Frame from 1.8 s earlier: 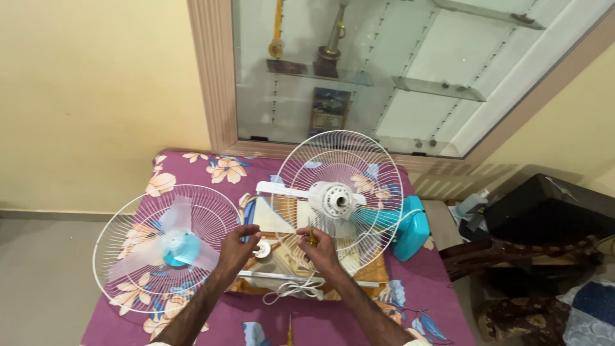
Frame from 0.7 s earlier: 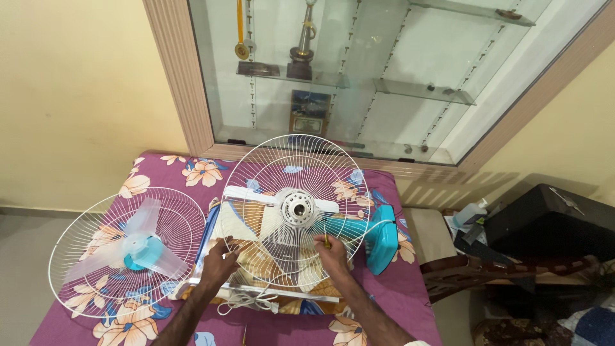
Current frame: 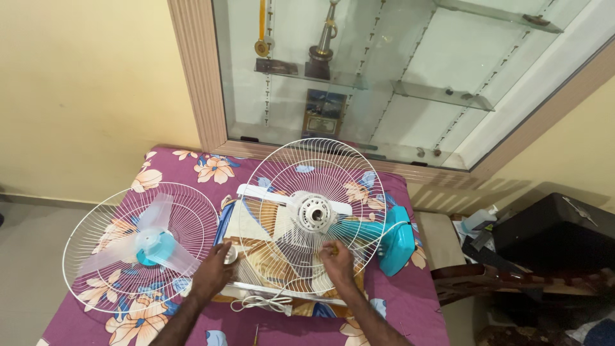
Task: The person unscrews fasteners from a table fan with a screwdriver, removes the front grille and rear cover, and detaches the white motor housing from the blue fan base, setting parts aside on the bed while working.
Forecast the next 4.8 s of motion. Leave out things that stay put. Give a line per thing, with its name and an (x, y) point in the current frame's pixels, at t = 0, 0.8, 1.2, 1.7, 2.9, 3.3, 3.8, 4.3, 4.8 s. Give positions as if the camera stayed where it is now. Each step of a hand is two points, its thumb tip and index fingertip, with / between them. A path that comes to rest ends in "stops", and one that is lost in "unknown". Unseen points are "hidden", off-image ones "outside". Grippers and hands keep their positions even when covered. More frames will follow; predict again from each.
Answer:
white round blade cap: (231, 255) (202, 257) (169, 263) (153, 267) (146, 268) stops
white locking ring nut: (316, 214) (316, 214) (316, 214) (316, 214) (316, 214) (316, 214) (308, 208) stops
small yellow screwdriver: (333, 249) (226, 280) (187, 266) (169, 274) (294, 254) (332, 230) hidden hidden hidden
left hand: (234, 269)/(230, 243) (197, 266)/(195, 255) (161, 277)/(162, 262) (151, 287)/(144, 272) (245, 246)/(241, 231) (238, 235)/(237, 224) (249, 228)/(239, 217) (243, 238)/(236, 214) (241, 233)/(238, 211)
right hand: (321, 252)/(323, 247) (216, 286)/(214, 272) (173, 275)/(180, 251) (154, 286)/(155, 274) (280, 251)/(278, 246) (316, 232)/(326, 219) (297, 214)/(318, 208) (297, 219)/(308, 205) (312, 220)/(299, 211)

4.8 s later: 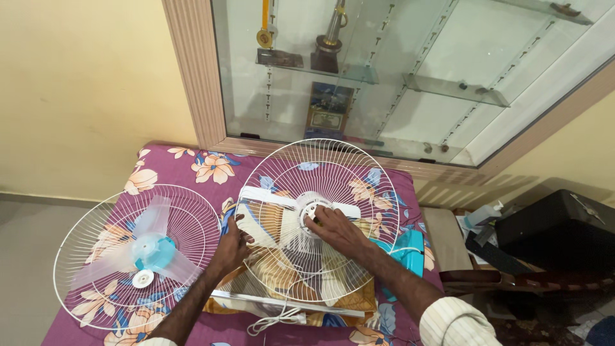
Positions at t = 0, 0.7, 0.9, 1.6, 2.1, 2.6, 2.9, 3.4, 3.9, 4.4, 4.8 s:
left hand: (246, 241)/(241, 217) (273, 240)/(284, 211) (274, 252)/(289, 220) (263, 257)/(283, 228) (274, 250)/(294, 219) (271, 250)/(294, 222) stops
right hand: (321, 228)/(308, 218) (304, 224)/(331, 215) (304, 221)/(323, 211) (324, 227)/(310, 208) (302, 227)/(325, 209) (319, 227)/(304, 211) (306, 228)/(321, 206) (314, 234)/(307, 210) (302, 226)/(319, 209) (311, 232)/(316, 206) (308, 229)/(310, 209)

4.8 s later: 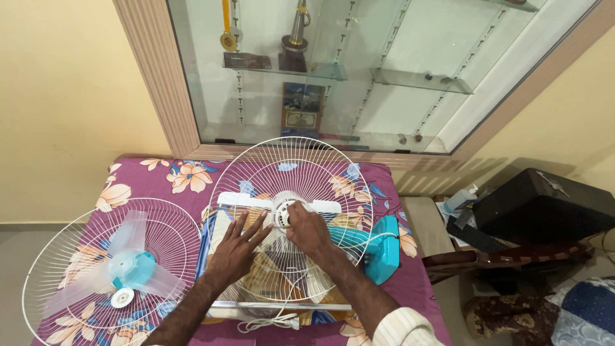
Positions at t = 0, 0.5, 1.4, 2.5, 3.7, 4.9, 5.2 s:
right hand: (290, 232)/(291, 211) (282, 230)/(303, 211) (285, 228)/(301, 212) (294, 234)/(284, 221) (283, 227)/(303, 213) (294, 239)/(280, 221) (286, 234)/(297, 215)

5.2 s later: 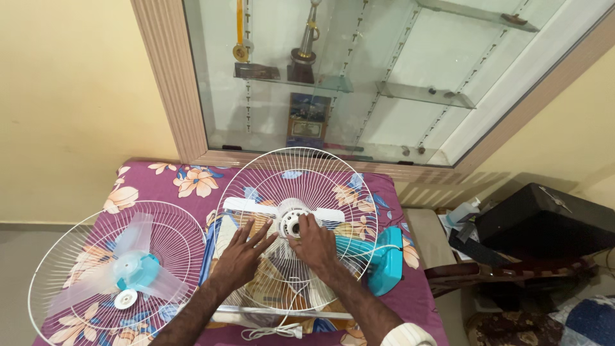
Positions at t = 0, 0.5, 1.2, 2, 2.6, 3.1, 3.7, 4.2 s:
right hand: (290, 240)/(302, 221) (294, 238)/(303, 218) (290, 239)/(303, 220) (292, 244)/(299, 221) (291, 237)/(307, 216) (299, 239)/(287, 229) (286, 235)/(301, 222) (298, 236)/(289, 229)

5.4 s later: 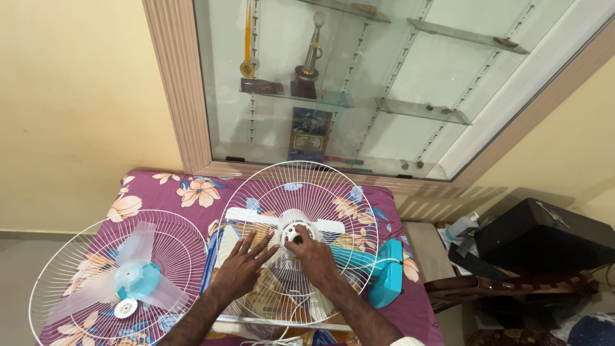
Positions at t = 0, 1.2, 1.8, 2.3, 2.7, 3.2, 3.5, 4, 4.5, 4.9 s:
right hand: (299, 252)/(288, 243) (298, 253)/(287, 244) (288, 247)/(307, 231) (298, 253)/(290, 247) (289, 253)/(305, 230) (299, 256)/(291, 236) (298, 254)/(288, 248) (289, 245)/(308, 230) (298, 253)/(290, 246) (292, 248)/(308, 232)

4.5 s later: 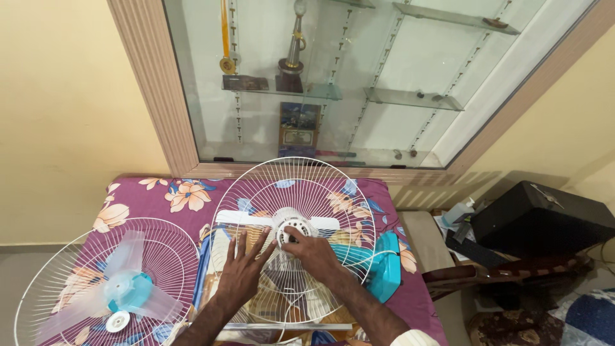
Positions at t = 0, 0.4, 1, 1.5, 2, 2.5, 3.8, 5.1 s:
white wire rear grille: (293, 239) (292, 239) (288, 245) (283, 258) (272, 293) (271, 299) outside outside
white locking ring nut: (293, 236) (293, 238) (289, 244) (289, 252) (290, 272) (289, 277) (261, 308) (148, 319)
left hand: (245, 273)/(274, 242) (247, 271)/(274, 242) (250, 277)/(272, 247) (245, 287)/(266, 258) (239, 312)/(256, 275) (244, 318)/(254, 281) (238, 334)/(242, 301) (152, 325)/(143, 313)
right hand: (292, 254)/(284, 248) (285, 249)/(301, 232) (295, 263)/(282, 244) (298, 270)/(289, 246) (292, 289)/(290, 263) (291, 294)/(288, 267) (262, 325)/(260, 295) (164, 328)/(151, 293)

